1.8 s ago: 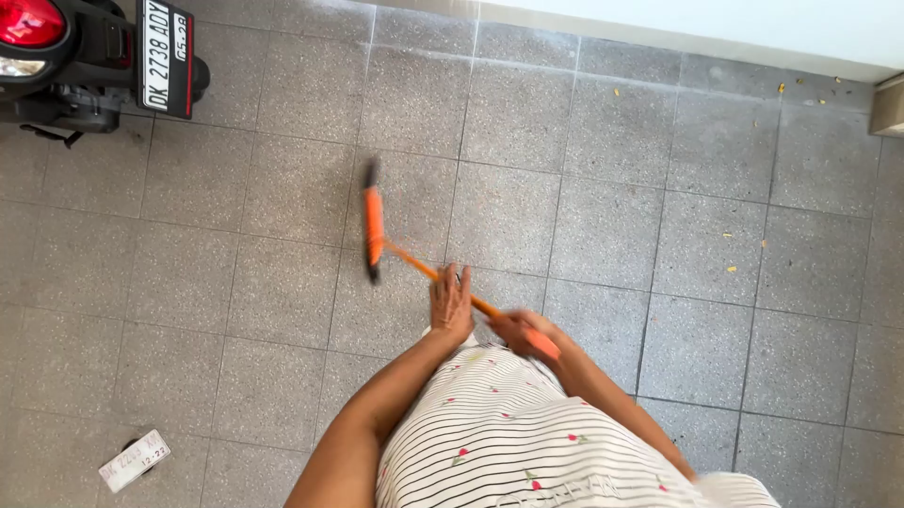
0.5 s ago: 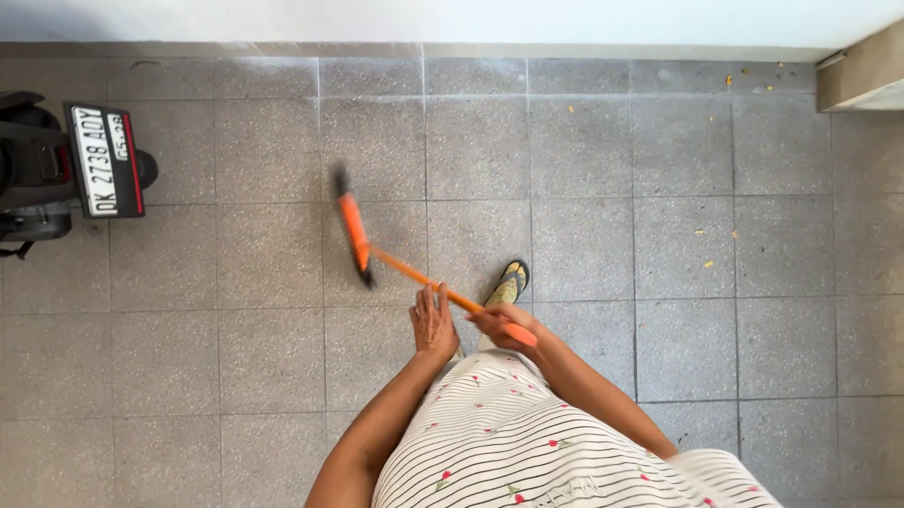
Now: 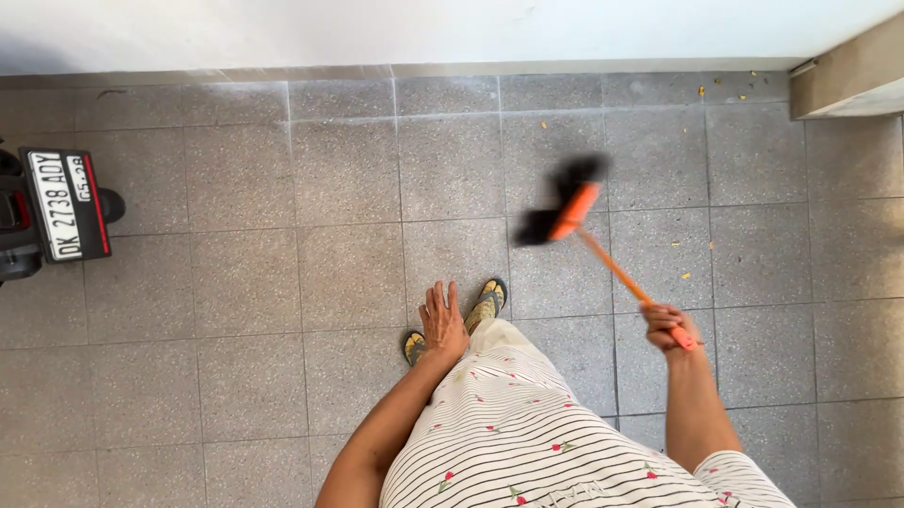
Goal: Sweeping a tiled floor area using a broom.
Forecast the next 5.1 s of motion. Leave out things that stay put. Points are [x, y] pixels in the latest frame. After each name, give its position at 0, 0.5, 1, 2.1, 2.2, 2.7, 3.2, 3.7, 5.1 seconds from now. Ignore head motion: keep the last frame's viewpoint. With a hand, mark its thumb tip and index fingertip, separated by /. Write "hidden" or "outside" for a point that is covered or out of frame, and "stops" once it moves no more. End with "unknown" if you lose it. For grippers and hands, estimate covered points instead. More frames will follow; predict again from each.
orange broom with black bristles: [607, 260] [554, 238] [506, 225] [381, 166] [429, 158] [592, 176] [458, 130] [710, 117] [738, 184]
left hand: [458, 324]/[451, 280] [491, 305]/[484, 256] [493, 291]/[489, 243] [430, 205]/[427, 156] [433, 197]/[431, 146] [449, 192]/[460, 149] [502, 162]/[510, 121] [559, 154]/[565, 120] [627, 165]/[652, 136]
right hand: [655, 303]/[648, 300] [574, 317]/[571, 317] [563, 262]/[566, 267] [444, 182]/[443, 182] [498, 181]/[486, 182] [556, 220]/[551, 217] [522, 170]/[505, 172] [735, 150]/[724, 145] [689, 224]/[684, 220]

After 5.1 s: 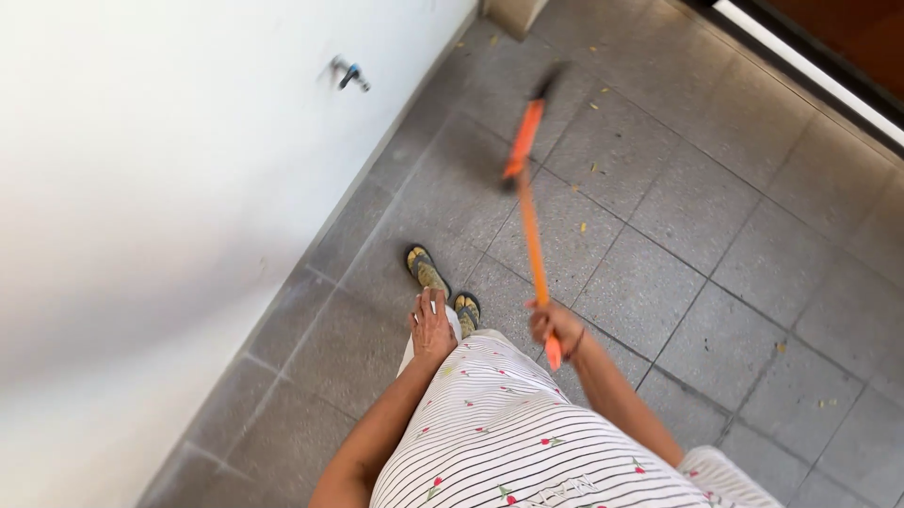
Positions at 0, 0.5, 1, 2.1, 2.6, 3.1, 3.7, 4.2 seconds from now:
orange broom with black bristles: [533, 237] [445, 235] [530, 166] [570, 82] [537, 55] [574, 67] [560, 99] [657, 82]
left hand: [448, 326]/[439, 289] [428, 256]/[428, 217] [413, 231]/[411, 193] [496, 138]/[489, 101] [481, 153]/[475, 117] [494, 145]/[492, 111] [509, 146]/[510, 114] [509, 141]/[508, 108]
right hand: [534, 308]/[529, 305] [501, 260]/[485, 265] [523, 224]/[520, 220] [602, 141]/[590, 142] [560, 104]/[550, 101] [616, 90]/[606, 92] [614, 157]/[599, 157] [692, 103]/[683, 105]

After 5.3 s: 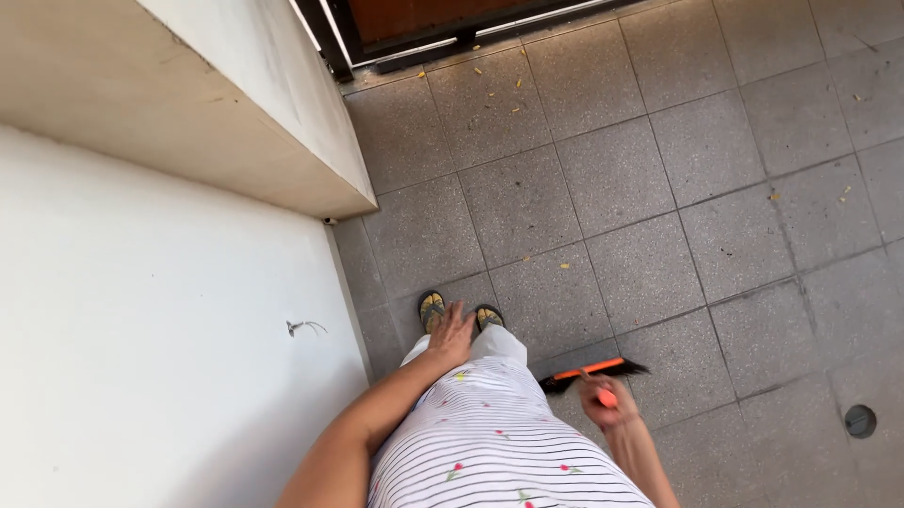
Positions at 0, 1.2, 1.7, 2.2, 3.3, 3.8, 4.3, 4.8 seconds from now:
orange broom with black bristles: [588, 378] [542, 292] [480, 172] [472, 139] [448, 122] [462, 166] [509, 192] [574, 360]
left hand: [464, 340]/[472, 311] [424, 323]/[426, 293] [418, 302]/[412, 277] [461, 259]/[456, 234] [453, 270]/[440, 247] [455, 264]/[444, 239] [453, 278]/[454, 250] [446, 323]/[456, 294]
right hand: [592, 374]/[584, 367] [545, 305]/[546, 308] [437, 172]/[440, 179] [518, 201]/[508, 196] [484, 185]/[487, 185] [472, 191]/[484, 200] [532, 255]/[526, 249] [568, 362]/[568, 364]

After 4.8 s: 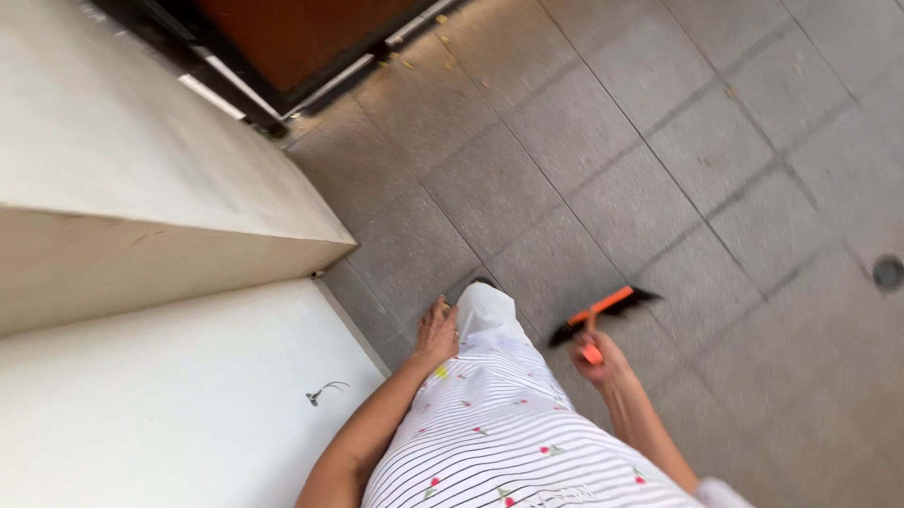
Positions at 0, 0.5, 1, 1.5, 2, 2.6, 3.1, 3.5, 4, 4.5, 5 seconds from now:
orange broom with black bristles: [590, 326] [474, 213] [673, 369] [593, 306] [682, 328] [663, 351] [744, 308] [734, 340] [669, 156] [781, 291] [668, 187]
left hand: [456, 336]/[456, 305] [472, 348]/[479, 320] [544, 359]/[557, 334] [548, 370]/[558, 343] [585, 372]/[600, 349] [596, 371]/[609, 345] [630, 333]/[645, 316] [623, 284]/[634, 272] [614, 246]/[625, 232] [633, 254]/[637, 245] [637, 254]/[636, 244]
right hand: [585, 330]/[586, 332] [496, 286]/[491, 278] [658, 420]/[655, 414] [553, 339]/[556, 337] [690, 404]/[677, 392] [627, 355]/[629, 359] [760, 391]/[738, 372] [705, 342]/[711, 348] [700, 224]/[684, 216] [758, 323]/[758, 323] [657, 218]/[657, 218]

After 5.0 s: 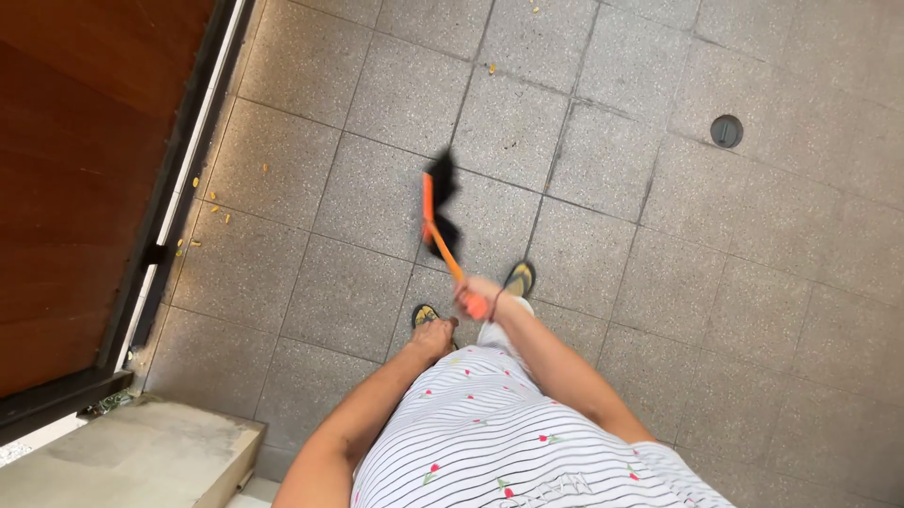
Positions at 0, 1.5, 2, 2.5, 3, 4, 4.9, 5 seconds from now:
orange broom with black bristles: [446, 255] [532, 161] [715, 256] [604, 238] [650, 139] [518, 17] [549, 54] [530, 25]
left hand: [453, 341]/[452, 326] [545, 266]/[541, 255] [575, 270]/[575, 260] [567, 280]/[565, 269] [578, 253]/[577, 246] [547, 167]/[545, 163] [594, 107]/[588, 105] [601, 102]/[595, 100]
right hand: [455, 289]/[455, 288] [620, 212]/[596, 213] [701, 290]/[707, 291] [577, 264]/[577, 270] [722, 204]/[687, 200] [605, 57]/[580, 65] [559, 93]/[558, 94] [560, 53]/[560, 52]

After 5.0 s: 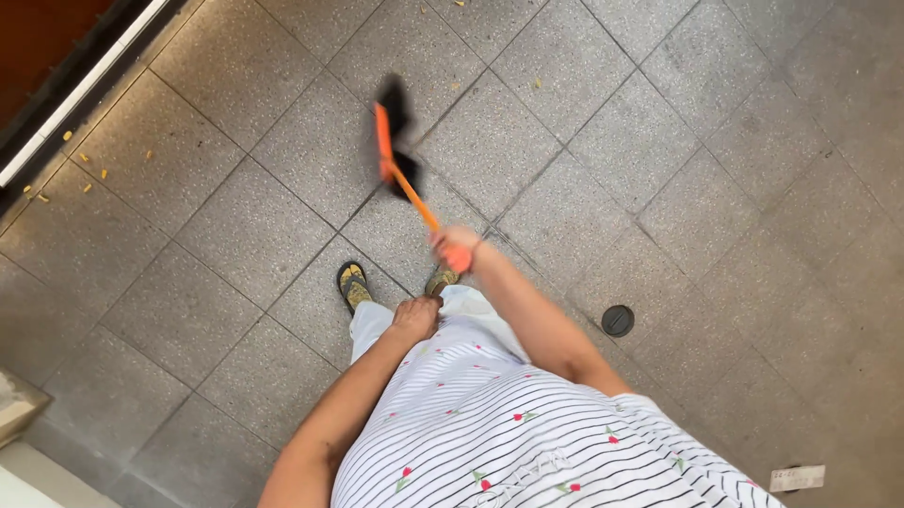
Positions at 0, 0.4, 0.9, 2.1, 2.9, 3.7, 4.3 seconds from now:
orange broom with black bristles: [414, 198] [514, 193] [538, 218] [674, 229] [574, 140] [560, 136] outside
left hand: [436, 316]/[437, 307] [456, 296]/[457, 289] [461, 297]/[462, 288] [496, 208]/[500, 205] [546, 257]/[543, 251] [533, 202]/[531, 194] [556, 147]/[551, 148]
right hand: [430, 241]/[432, 239] [567, 271]/[548, 261] [526, 247]/[531, 246] [664, 271]/[659, 268] [620, 208]/[602, 203] [543, 175]/[545, 178] [686, 69]/[661, 69]

